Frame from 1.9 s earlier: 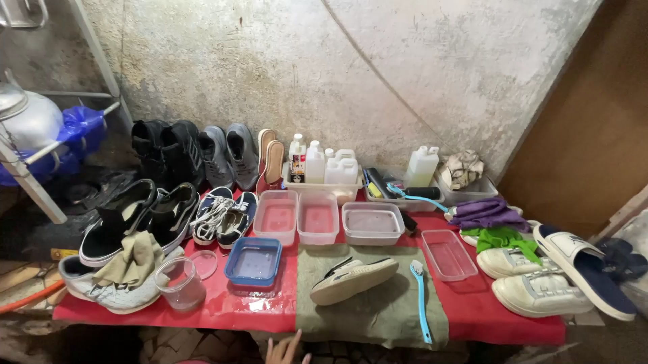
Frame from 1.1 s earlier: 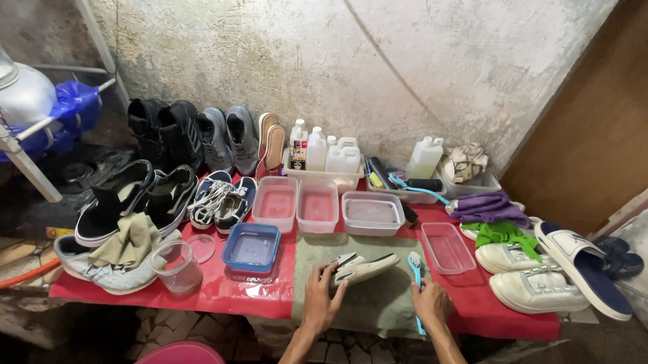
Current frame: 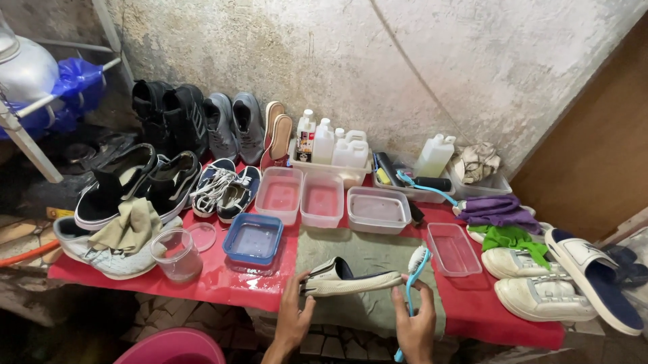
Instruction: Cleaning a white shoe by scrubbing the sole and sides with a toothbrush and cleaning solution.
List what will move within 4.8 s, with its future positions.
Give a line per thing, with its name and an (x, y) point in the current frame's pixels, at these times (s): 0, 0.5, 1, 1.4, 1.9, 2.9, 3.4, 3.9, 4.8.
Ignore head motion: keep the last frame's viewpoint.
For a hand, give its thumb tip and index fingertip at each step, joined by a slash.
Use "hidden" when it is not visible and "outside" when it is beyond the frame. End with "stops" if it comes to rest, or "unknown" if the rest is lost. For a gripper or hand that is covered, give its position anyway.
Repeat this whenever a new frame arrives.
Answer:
white and navy slide sandal: (349, 280) (330, 299) (324, 309) (339, 290) (310, 288) (325, 277) (360, 258) (362, 258) (349, 268)
light blue scrub brush with white bristles: (409, 293) (384, 314) (373, 326) (396, 303) (349, 293) (362, 212) (398, 209) (408, 203) (396, 214)
left hand: (310, 296)/(310, 271) (347, 321)/(344, 301) (336, 337)/(324, 304) (294, 321)/(274, 295) (321, 313)/(317, 276) (345, 291)/(333, 277) (377, 269)/(360, 251) (376, 267)/(363, 250) (372, 282)/(367, 261)
right hand: (398, 288)/(404, 276) (361, 320)/(372, 307) (357, 338)/(360, 315) (379, 310)/(384, 293) (334, 304)/(341, 285) (367, 218)/(371, 217) (406, 211)/(401, 214) (407, 212)/(409, 212) (398, 225)/(394, 232)

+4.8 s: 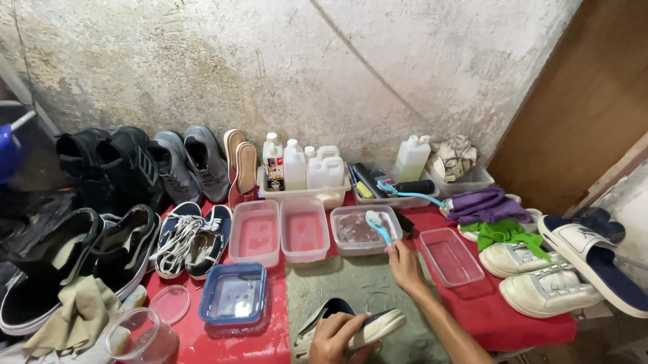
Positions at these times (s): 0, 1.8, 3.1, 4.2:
white and navy slide sandal: (349, 328) (366, 338) (365, 356) outside
light blue scrub brush with white bristles: (387, 237) (465, 256) (468, 363) outside
left hand: (380, 342)/(368, 315) (361, 358)/(369, 346) outside/(394, 353) outside
right hand: (391, 248)/(388, 256) (461, 254)/(455, 243) outside/(420, 342) outside

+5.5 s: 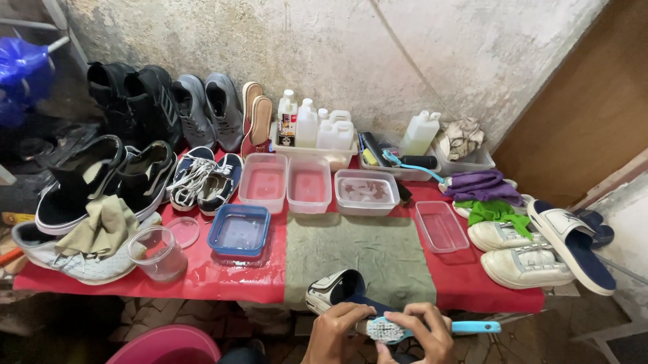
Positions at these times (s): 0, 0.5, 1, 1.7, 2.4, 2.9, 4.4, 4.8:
light blue scrub brush with white bristles: (430, 328) (444, 329) (435, 328) (406, 322) (403, 318) (423, 320) (425, 328) (407, 325)
left hand: (363, 337)/(375, 310) (361, 332)/(374, 309) (350, 330)/(364, 314) (339, 328)/(347, 312) (340, 336)/(345, 318) (346, 330)/(355, 314) (361, 320)/(367, 295) (359, 314)/(359, 294)
right hand: (378, 340)/(385, 313) (390, 336)/(397, 309) (402, 331)/(405, 308) (384, 332)/(386, 308) (384, 331)/(378, 309) (384, 337)/(388, 309) (384, 323)/(400, 303) (370, 327)/(382, 306)

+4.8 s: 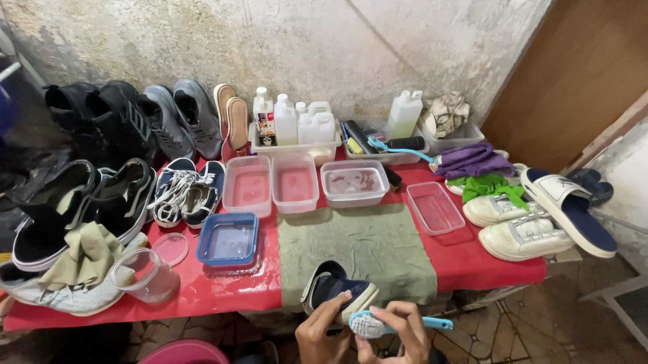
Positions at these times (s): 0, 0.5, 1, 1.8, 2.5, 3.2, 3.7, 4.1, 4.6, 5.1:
white and navy slide sandal: (338, 293) (332, 289) (311, 278) (320, 283) (329, 291) (325, 294) (323, 295) (324, 297) (325, 296) (330, 296)
light blue scrub brush with white bristles: (399, 324) (389, 308) (368, 285) (393, 275) (399, 271) (383, 284) (382, 284) (388, 283) (390, 286) (401, 286)
left hand: (351, 316)/(349, 295) (344, 316)/(338, 292) (329, 288)/(319, 270) (341, 295)/(334, 272) (350, 314)/(353, 290) (352, 326)/(351, 310) (344, 330)/(349, 315) (346, 331)/(352, 306) (350, 328)/(350, 307) (357, 321)/(352, 303)
right hand: (362, 330)/(371, 307) (356, 321)/(363, 294) (339, 291)/(344, 267) (353, 281)/(353, 258) (368, 304)/(356, 281) (362, 326)/(344, 302) (361, 332)/(341, 308) (369, 327)/(349, 303) (364, 329)/(348, 303) (361, 317)/(354, 292)

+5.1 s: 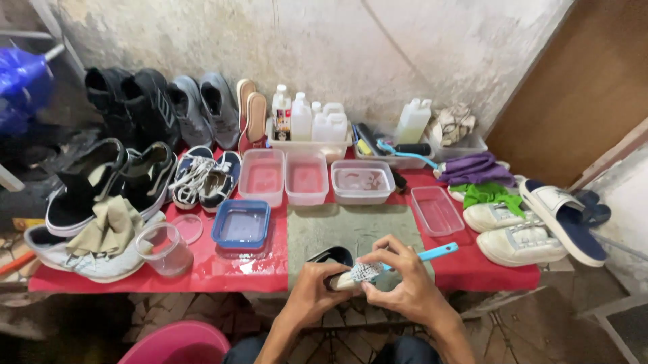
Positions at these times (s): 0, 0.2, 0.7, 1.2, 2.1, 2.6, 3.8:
white and navy slide sandal: (337, 269) (341, 270) (348, 277) (356, 272) (356, 273) (347, 281) (338, 273)
light blue scrub brush with white bristles: (403, 261) (407, 267) (413, 278) (420, 275) (421, 275) (402, 271) (415, 278)
left hand: (361, 292)/(357, 277) (354, 293)/(351, 284) (368, 296)/(361, 287) (376, 289)/(368, 279) (376, 292)/(362, 283) (365, 299)/(355, 288) (366, 291)/(350, 289)
right hand: (365, 286)/(360, 264) (366, 285)/(362, 266) (373, 285)/(369, 266) (380, 278)/(377, 259) (384, 275)/(382, 258) (378, 275)/(376, 255) (370, 284)/(369, 263)

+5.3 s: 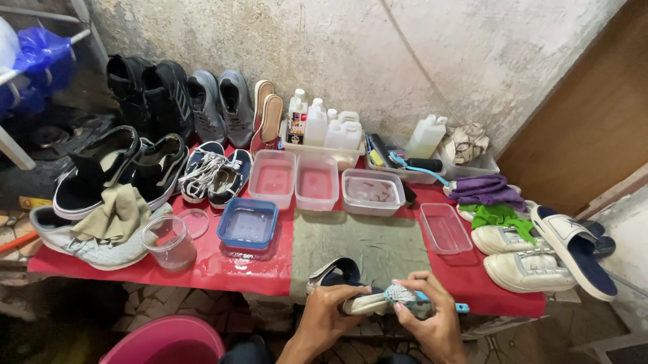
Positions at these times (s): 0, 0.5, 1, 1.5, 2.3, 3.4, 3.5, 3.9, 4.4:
white and navy slide sandal: (349, 286) (347, 288) (342, 288) (346, 285) (344, 290) (339, 289) (338, 290) (338, 294) (334, 295)
light blue scrub brush with white bristles: (425, 300) (416, 301) (415, 301) (431, 305) (410, 307) (421, 309) (404, 312) (392, 308) (375, 310)
left hand: (369, 312)/(372, 292) (368, 317)/(372, 297) (372, 324)/(371, 300) (375, 320)/(378, 298) (365, 323)/(374, 301) (363, 321)/(366, 300) (367, 326)/(368, 302) (349, 320)/(352, 307) (341, 318)/(341, 310)
right hand: (397, 305)/(393, 286) (390, 314)/(384, 292) (377, 321)/(372, 295) (379, 324)/(376, 297) (380, 324)/(373, 298) (383, 316)/(379, 293) (370, 324)/(367, 301) (377, 319)/(372, 296) (363, 313)/(358, 296)

